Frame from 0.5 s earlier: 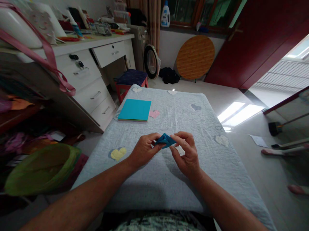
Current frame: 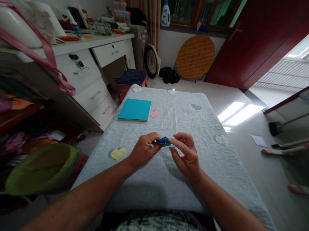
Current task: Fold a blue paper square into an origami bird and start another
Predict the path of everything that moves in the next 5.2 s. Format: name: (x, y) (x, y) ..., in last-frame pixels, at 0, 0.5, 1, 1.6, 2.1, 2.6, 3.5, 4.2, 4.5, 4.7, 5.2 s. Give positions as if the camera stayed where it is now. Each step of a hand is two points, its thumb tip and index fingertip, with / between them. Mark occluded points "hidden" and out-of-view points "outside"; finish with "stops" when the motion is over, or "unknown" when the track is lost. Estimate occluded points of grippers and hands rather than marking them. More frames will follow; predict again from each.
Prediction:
folded blue origami paper: (164, 141) (163, 143) (164, 142) (166, 141) (164, 134) (164, 133) (162, 131) (162, 134) (163, 134) (163, 138) (163, 139)
left hand: (165, 143)/(165, 146) (162, 144)/(164, 147) (161, 144)/(165, 139) (165, 147)/(168, 147) (164, 140)/(163, 140) (164, 140)/(164, 139) (165, 140)/(164, 137) (166, 144)/(165, 140) (166, 145)/(166, 142) stops
right hand: (173, 148)/(168, 139) (171, 148)/(170, 144) (170, 147)/(167, 144) (171, 145)/(168, 145) (176, 142)/(175, 145) (177, 143)/(173, 137) (176, 146)/(173, 135) (174, 148)/(170, 135) (172, 148)/(168, 138) (171, 149)/(167, 141) (173, 147)/(166, 144)

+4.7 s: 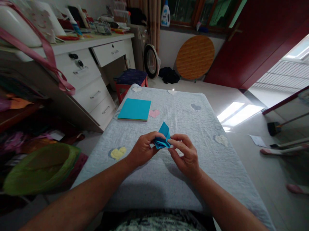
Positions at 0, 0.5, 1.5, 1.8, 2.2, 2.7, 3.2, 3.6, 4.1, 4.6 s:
folded blue origami paper: (163, 137) (163, 139) (163, 142) (163, 141) (164, 142) (162, 143) (163, 141) (163, 142) (165, 146) (165, 146)
left hand: (165, 145)/(165, 141) (165, 146)/(165, 143) (165, 149)/(166, 149) (165, 149)/(166, 148) (161, 149)/(165, 150) (161, 149)/(164, 144) (161, 147)/(164, 148) (162, 149)/(165, 151) (164, 151)/(166, 154) (164, 152)/(166, 155)
right hand: (171, 148)/(167, 141) (173, 147)/(166, 143) (172, 147)/(168, 145) (171, 148)/(168, 144) (172, 146)/(168, 146) (170, 148)/(166, 148) (170, 149)/(167, 145) (170, 150)/(167, 149) (171, 141)/(171, 148) (169, 144)/(172, 150)

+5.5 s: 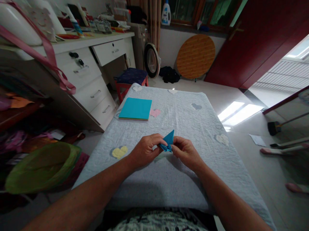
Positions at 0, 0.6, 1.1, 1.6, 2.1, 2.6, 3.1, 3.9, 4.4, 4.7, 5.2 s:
folded blue origami paper: (168, 142) (167, 142) (168, 149) (165, 138) (168, 139) (167, 137) (167, 144) (169, 147) (172, 151) (172, 147) (168, 137)
left hand: (165, 148)/(167, 150) (167, 146)/(166, 149) (168, 153)/(167, 156) (167, 145)/(165, 131) (170, 142)/(165, 147) (168, 142)/(165, 147) (173, 149)/(171, 152) (172, 153)/(165, 158) (171, 150)/(164, 156) (170, 148)/(164, 154) (166, 136)/(164, 127)
right hand: (168, 147)/(171, 150) (172, 146)/(172, 148) (174, 139)/(177, 146) (169, 143)/(169, 144) (169, 144)/(170, 148) (173, 141)/(175, 146) (169, 144)/(173, 148) (169, 146)/(172, 144) (175, 139)/(177, 145) (186, 130)/(182, 134) (172, 139)/(172, 135)

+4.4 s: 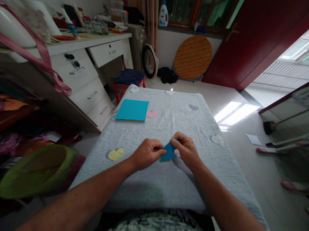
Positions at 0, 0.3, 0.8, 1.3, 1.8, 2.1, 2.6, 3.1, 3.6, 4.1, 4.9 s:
folded blue origami paper: (168, 152) (167, 149) (163, 138) (164, 145) (161, 139) (164, 147) (164, 148) (162, 145) (162, 144) (162, 144) (161, 142)
left hand: (167, 151)/(160, 158) (166, 149)/(160, 155) (161, 138)/(159, 129) (159, 148)/(165, 136) (157, 141)/(162, 142) (163, 159)/(165, 154) (163, 150)/(164, 145) (159, 140)/(157, 143) (159, 142)/(161, 142) (156, 147)/(156, 148) (164, 145)/(164, 146)
right hand: (170, 140)/(173, 146) (181, 132)/(178, 136) (167, 140)/(168, 136) (169, 140)/(166, 141) (173, 138)/(172, 131) (172, 144)/(165, 140) (169, 145)/(162, 144) (168, 140)/(167, 137) (167, 143)/(163, 146) (171, 148)/(167, 148) (165, 145)/(165, 145)

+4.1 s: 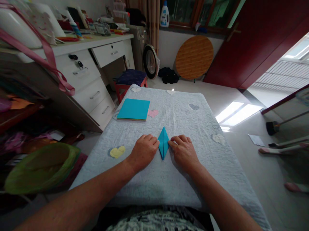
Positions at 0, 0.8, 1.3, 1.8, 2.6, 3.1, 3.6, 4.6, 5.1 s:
left hand: (157, 146)/(157, 146) (165, 143)/(165, 144) (164, 138)/(161, 127) (156, 144)/(163, 138) (158, 137)/(156, 138) (157, 143)/(158, 142) (156, 144)/(158, 143) (160, 146)/(163, 135) (158, 145)/(161, 134)
right hand: (171, 146)/(168, 146) (166, 143)/(166, 143) (170, 143)/(162, 138) (167, 142)/(162, 142) (168, 140)/(163, 139) (167, 147)/(161, 140) (170, 143)/(166, 141) (164, 116)/(169, 108) (159, 113)/(163, 107)

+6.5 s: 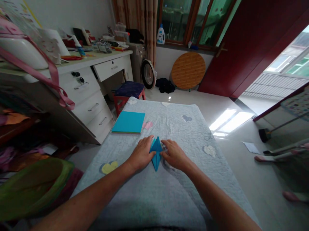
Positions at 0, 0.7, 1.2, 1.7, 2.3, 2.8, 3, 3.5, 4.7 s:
folded blue origami paper: (156, 153) (159, 150) (159, 146) (159, 145) (163, 143) (164, 142) (163, 142) (161, 143) (159, 155)
left hand: (154, 151)/(156, 137) (159, 146)/(157, 134) (159, 144)/(157, 142) (158, 145)/(156, 140) (162, 151)/(165, 143) (161, 148)/(167, 146) (161, 150)/(165, 146) (162, 150)/(161, 147) (160, 157)/(157, 158)
right hand: (162, 151)/(160, 141) (164, 147)/(167, 144) (166, 146)/(165, 145) (162, 148)/(164, 147) (163, 150)/(163, 148) (165, 150)/(167, 141) (164, 151)/(166, 142) (164, 150)/(163, 151) (163, 156)/(159, 147)

